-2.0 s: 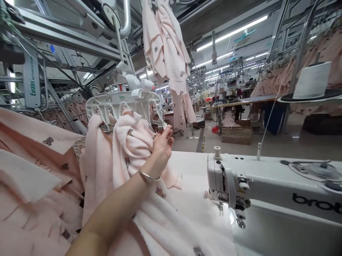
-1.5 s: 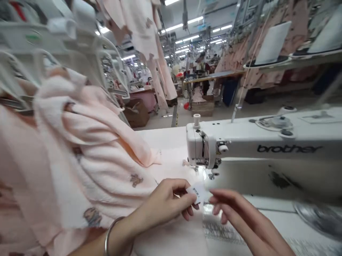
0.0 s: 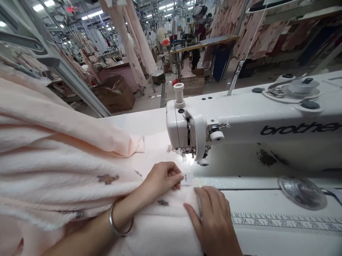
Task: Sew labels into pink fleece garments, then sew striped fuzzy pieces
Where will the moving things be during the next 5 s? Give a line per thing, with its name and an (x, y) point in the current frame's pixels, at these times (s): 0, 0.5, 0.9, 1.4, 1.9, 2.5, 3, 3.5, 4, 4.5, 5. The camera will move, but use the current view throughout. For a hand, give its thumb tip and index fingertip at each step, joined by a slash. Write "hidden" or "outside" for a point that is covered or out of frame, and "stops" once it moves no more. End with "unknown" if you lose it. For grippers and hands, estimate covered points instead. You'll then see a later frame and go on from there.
pink fleece garment: (96, 167) (103, 164) (103, 166) (98, 169) (96, 168) (99, 166) (96, 159) (97, 159) (103, 158) stops
small white label: (186, 179) (187, 180) (187, 179) (188, 179) (189, 180) (188, 178) (183, 168) (183, 166) (181, 164) (181, 163) (182, 160)
left hand: (185, 176)/(182, 179) (184, 177)/(181, 181) (182, 178)/(180, 178) (180, 212)/(187, 186) (181, 209)/(189, 187) (181, 207)/(190, 186) (173, 192)/(182, 173) (173, 192)/(182, 175) (173, 184)/(181, 168) (174, 181)/(182, 168) (174, 174)/(181, 162)
right hand: (193, 202)/(194, 192) (189, 202)/(190, 183) (190, 201)/(191, 183) (191, 201)/(192, 184) (192, 201)/(195, 183) (193, 200)/(192, 183) (192, 175)/(188, 171) (205, 179)/(187, 164) (202, 180)/(184, 165) (203, 183)/(185, 166) (204, 183)/(186, 166)

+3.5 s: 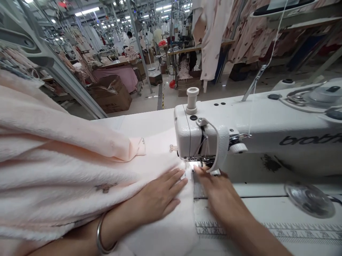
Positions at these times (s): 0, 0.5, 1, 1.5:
pink fleece garment: (96, 172) (101, 170) (100, 169) (102, 167)
small white label: (188, 173) (185, 170) (185, 169) (186, 166)
left hand: (178, 202)/(187, 182) (177, 193)/(186, 175) (179, 190)/(187, 175) (178, 181)/(185, 168)

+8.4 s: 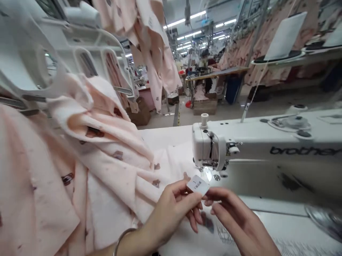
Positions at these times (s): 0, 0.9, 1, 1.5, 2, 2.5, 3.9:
pink fleece garment: (110, 164) (110, 164) (110, 164) (131, 172) (141, 170) (144, 170) (141, 168)
small white label: (198, 186) (202, 217) (203, 217) (194, 187) (205, 190) stops
left hand: (203, 195)/(202, 205) (201, 210)/(196, 214) (201, 210)/(197, 214) (194, 182)/(194, 185) (204, 184)/(201, 187) (204, 184)/(201, 187) (202, 215)/(208, 195)

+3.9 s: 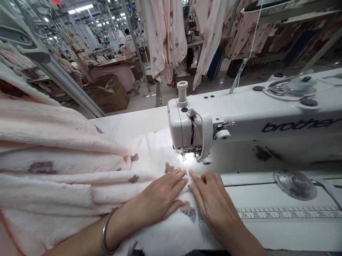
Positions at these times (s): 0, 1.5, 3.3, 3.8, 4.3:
pink fleece garment: (91, 178) (93, 167) (46, 185) stops
small white label: (189, 172) (182, 162) (177, 174) hidden hidden
left hand: (183, 204)/(189, 181) (176, 185)/(182, 168) unknown
right hand: (193, 186)/(191, 171) (187, 175)/(186, 163) (284, 199)/(292, 175) unknown

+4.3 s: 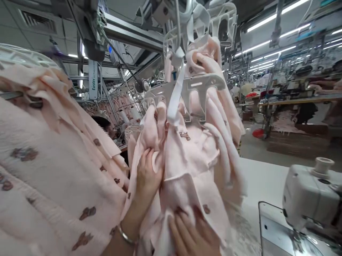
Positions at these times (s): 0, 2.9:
pink fleece garment: (179, 181) (224, 233)
left hand: (157, 159)/(155, 150) (223, 135)/(222, 139)

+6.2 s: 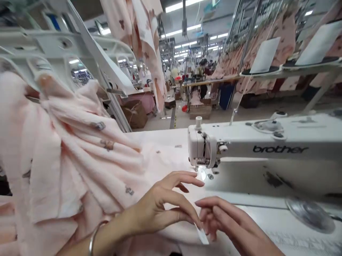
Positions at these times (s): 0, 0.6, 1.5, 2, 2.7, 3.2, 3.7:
pink fleece garment: (91, 164) (91, 164) (134, 169) (142, 170) stops
small white label: (202, 234) (179, 198) (194, 183) (199, 182) stops
left hand: (195, 215)/(204, 228) (182, 199)/(178, 205) (196, 179)/(193, 183) (198, 180)/(195, 184) (195, 181)/(194, 182) (193, 205)/(199, 186) (193, 203)/(200, 187)
right hand: (207, 209)/(195, 219) (187, 198)/(186, 204) (210, 209)/(204, 201) (206, 198)/(203, 185) (207, 198)/(202, 184) (207, 197)/(202, 184) (212, 199)/(203, 184)

